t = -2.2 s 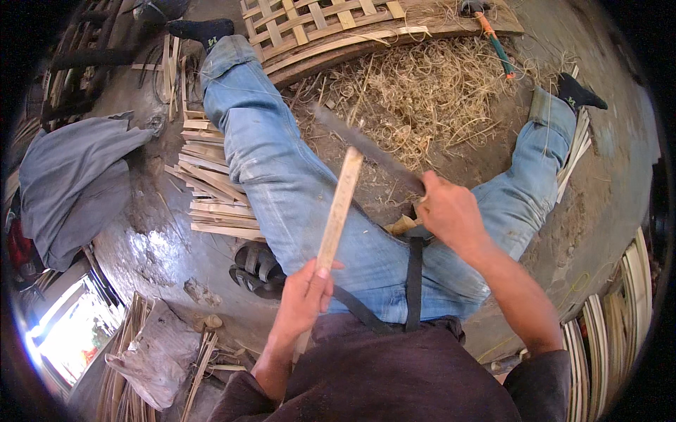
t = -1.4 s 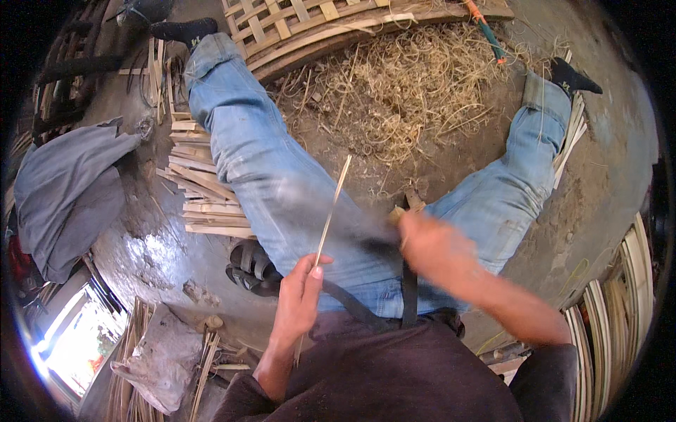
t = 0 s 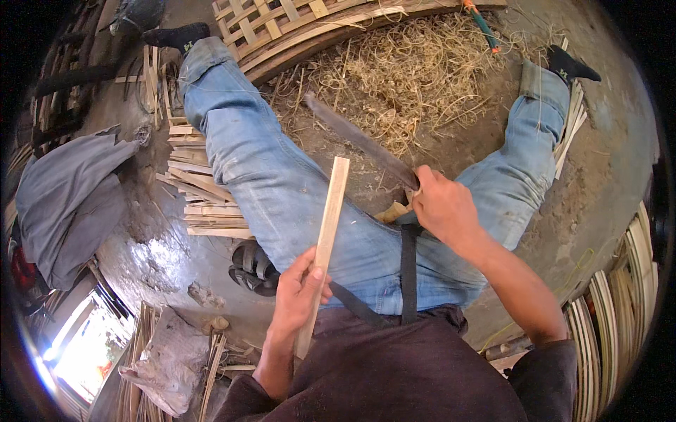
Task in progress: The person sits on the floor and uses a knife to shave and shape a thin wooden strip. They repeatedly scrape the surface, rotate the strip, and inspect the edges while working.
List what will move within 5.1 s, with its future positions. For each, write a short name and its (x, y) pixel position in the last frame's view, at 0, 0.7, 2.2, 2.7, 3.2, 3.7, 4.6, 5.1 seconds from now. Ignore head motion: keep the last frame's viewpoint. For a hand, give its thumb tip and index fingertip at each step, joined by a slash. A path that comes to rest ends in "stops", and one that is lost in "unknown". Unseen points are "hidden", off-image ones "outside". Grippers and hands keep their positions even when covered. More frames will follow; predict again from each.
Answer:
long knife with wooden handle: (378, 154) (373, 180) (598, 164) (540, 131) (551, 130) (542, 122) stops
thin tan bamboo strip: (324, 249) (326, 246) (576, 128) stops
left hand: (316, 263)/(325, 252) (317, 259)/(341, 261) (367, 129)/(373, 118) (368, 117)/(373, 110) (212, 129)/(214, 129) (208, 133)/(199, 136) (197, 143)/(194, 146) (212, 130)/(200, 133)
right hand: (420, 191)/(424, 185) (413, 207)/(419, 190) (580, 167)/(588, 172) (538, 132)/(530, 128) (553, 130)/(542, 126) (547, 124)/(537, 122) stops

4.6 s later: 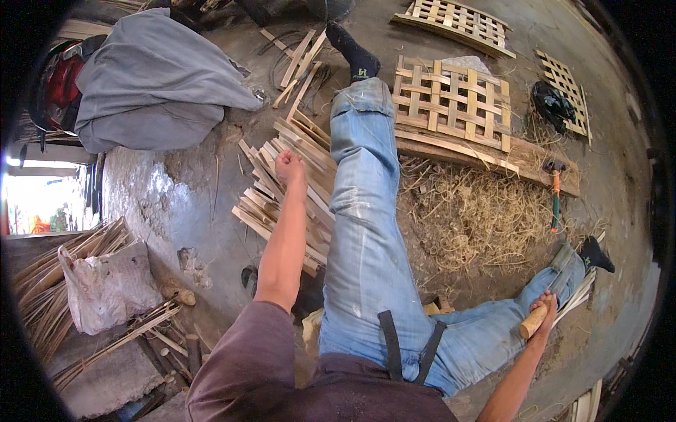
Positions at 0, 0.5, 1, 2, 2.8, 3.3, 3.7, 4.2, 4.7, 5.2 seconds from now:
long knife with wooden handle: (550, 292) (549, 291) (544, 288) (408, 318) (417, 308) (452, 289) (463, 285) (468, 281) (459, 291) (449, 303)
pale bamboo strip with a node: (304, 139) (305, 145) (319, 176) (430, 294) (432, 295) (445, 302) (452, 295) (463, 301) (461, 308) (456, 303)
left hand: (294, 150)/(289, 150) (315, 151)/(301, 143) (321, 183)/(312, 156) (425, 320)/(431, 295) (419, 319)/(418, 331) (436, 322)/(439, 335) (428, 328)/(415, 341) (443, 332)/(429, 339) (445, 338)/(430, 346) (438, 332)/(425, 340)
right hand: (554, 294)/(548, 291) (553, 292)/(546, 291) (533, 290)/(529, 292) (442, 342)/(455, 327) (439, 338)/(451, 324) (469, 323)/(479, 316) (487, 313)/(495, 306) (487, 317)/(491, 314) (483, 323)/(485, 322) (470, 326)/(475, 324)

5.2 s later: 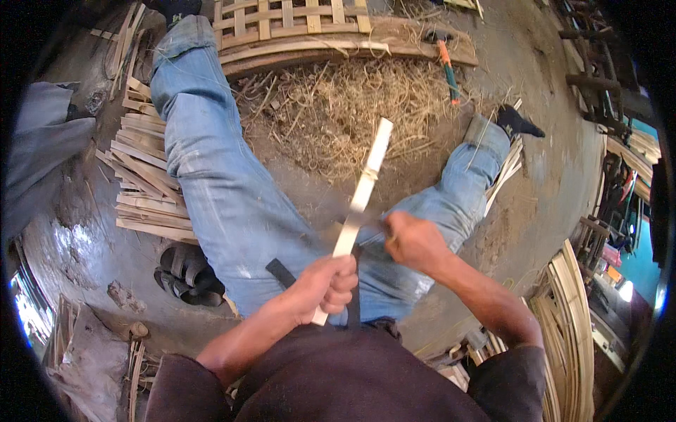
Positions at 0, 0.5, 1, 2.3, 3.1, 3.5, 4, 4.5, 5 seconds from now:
long knife with wooden handle: (354, 216) (343, 215) (336, 228) (352, 202) (354, 195) (353, 199) (334, 237) (329, 224) (344, 184)
pale bamboo strip with a node: (353, 218) (351, 211) (355, 217) (354, 216) (356, 218) (353, 224) (345, 218) (345, 219) (330, 213)
left hand: (348, 259)/(335, 274) (348, 259)/(333, 270) (353, 267)/(341, 281) (346, 267)/(340, 284) (353, 266)/(343, 282) (349, 275)/(337, 290) (342, 270)/(330, 285) (345, 271)/(332, 284) (331, 269)/(322, 285)
right hand: (392, 234)/(395, 230) (395, 225)/(397, 223) (398, 226)/(400, 223) (399, 229)/(401, 225) (395, 230)/(400, 222) (404, 223)/(405, 219) (396, 225)/(398, 221) (384, 225)/(387, 222) (388, 203)/(392, 193)

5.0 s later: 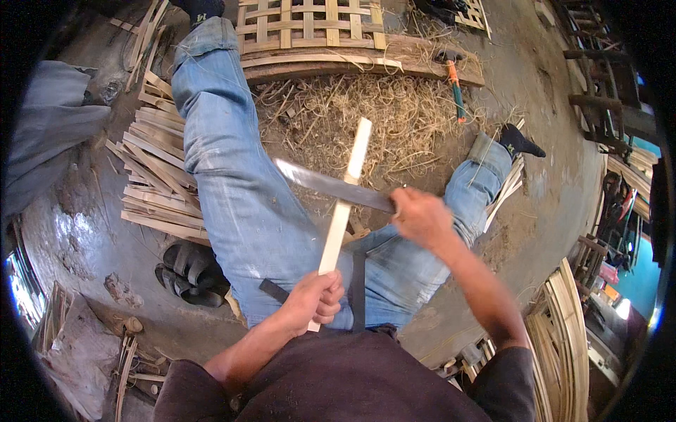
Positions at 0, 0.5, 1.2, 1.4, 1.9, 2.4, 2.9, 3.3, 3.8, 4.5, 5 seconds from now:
long knife with wooden handle: (352, 194) (351, 215) (390, 175) (419, 165) (331, 266) (334, 270) (332, 265) (386, 194) (311, 258) (397, 171) (351, 144)
pale bamboo strip with a node: (339, 220) (338, 220) (339, 237) (351, 243) (337, 237) (348, 245) (345, 244) (340, 247) (308, 222) (340, 239) (329, 243)
left hand: (337, 274)/(328, 289) (333, 277)/(323, 291) (331, 287)/(319, 308) (335, 295)/(325, 315) (330, 276)/(330, 296) (341, 288)/(332, 306) (341, 284)/(333, 298) (332, 289)/(324, 306) (305, 268)/(311, 279) (323, 296)/(320, 305) (323, 261)/(333, 278)
right hand: (393, 214)/(397, 205) (397, 232)/(400, 228) (419, 204)/(425, 200) (389, 188)/(398, 184) (378, 281)/(387, 265) (391, 266)/(393, 261) (393, 248)/(396, 244) (417, 226)/(419, 221) (362, 275)/(370, 269) (372, 178)/(381, 173) (357, 199)/(374, 185)

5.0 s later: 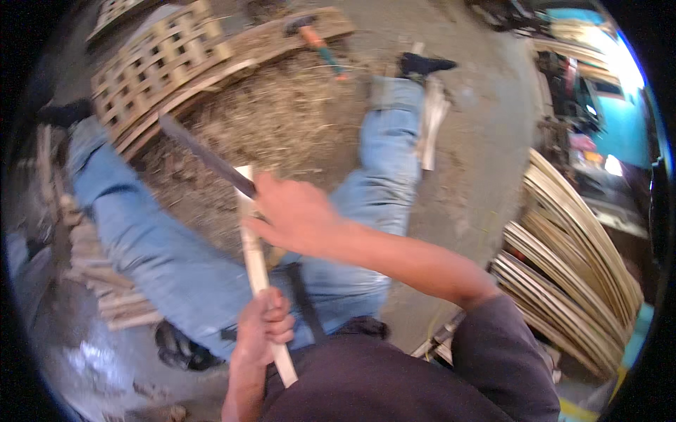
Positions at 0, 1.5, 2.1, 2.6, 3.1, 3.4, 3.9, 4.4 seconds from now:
long knife with wooden handle: (227, 172) (267, 265) (267, 281) (260, 250) (274, 251) (273, 290) (272, 261) (275, 253)
pale bamboo strip with a node: (258, 272) (271, 288) (270, 283) (273, 280) (270, 287) (276, 283) (277, 284) (284, 283)
left hand: (260, 292)/(279, 302) (279, 303)/(287, 314) (279, 302)/(287, 316) (280, 308)/(293, 323) (269, 300)/(293, 316) (272, 298)/(292, 316) (279, 292)/(294, 310) (287, 290)/(298, 305)
right hand: (260, 220)/(270, 197) (322, 271)/(322, 261) (319, 257)/(320, 245) (323, 228)/(324, 219) (328, 270)/(328, 260) (325, 267)/(324, 257) (322, 260)/(323, 251) (330, 255)/(328, 248)

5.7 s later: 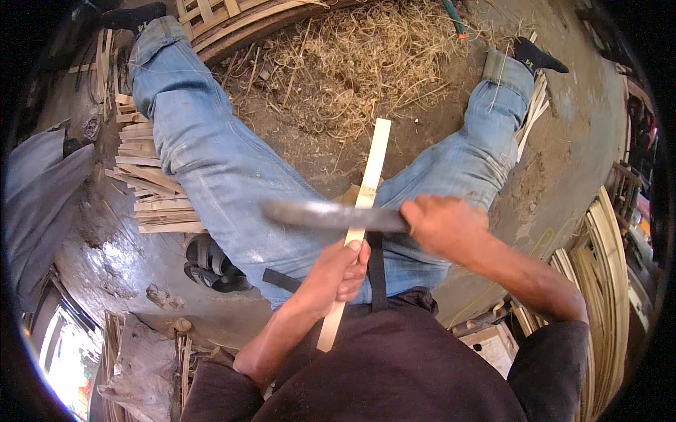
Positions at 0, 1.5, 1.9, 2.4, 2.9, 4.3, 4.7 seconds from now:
long knife with wooden handle: (354, 218) (371, 193) (362, 204) (367, 188) (405, 131) (345, 205) (430, 120)
pale bamboo strip with a node: (357, 229) (359, 230) (358, 230) (360, 228) (352, 230) (346, 230) (340, 242)
left hand: (360, 238)/(362, 256) (363, 242)/(371, 258) (362, 239)/(369, 255) (364, 245)/(369, 260) (353, 242)/(358, 256) (346, 231)/(363, 244) (337, 247)/(353, 260)
right hand: (416, 218)/(417, 208) (419, 223)/(421, 213) (414, 215)/(416, 207) (417, 214)/(418, 203) (439, 185)/(441, 177) (401, 231)/(406, 210) (455, 164)/(458, 154)

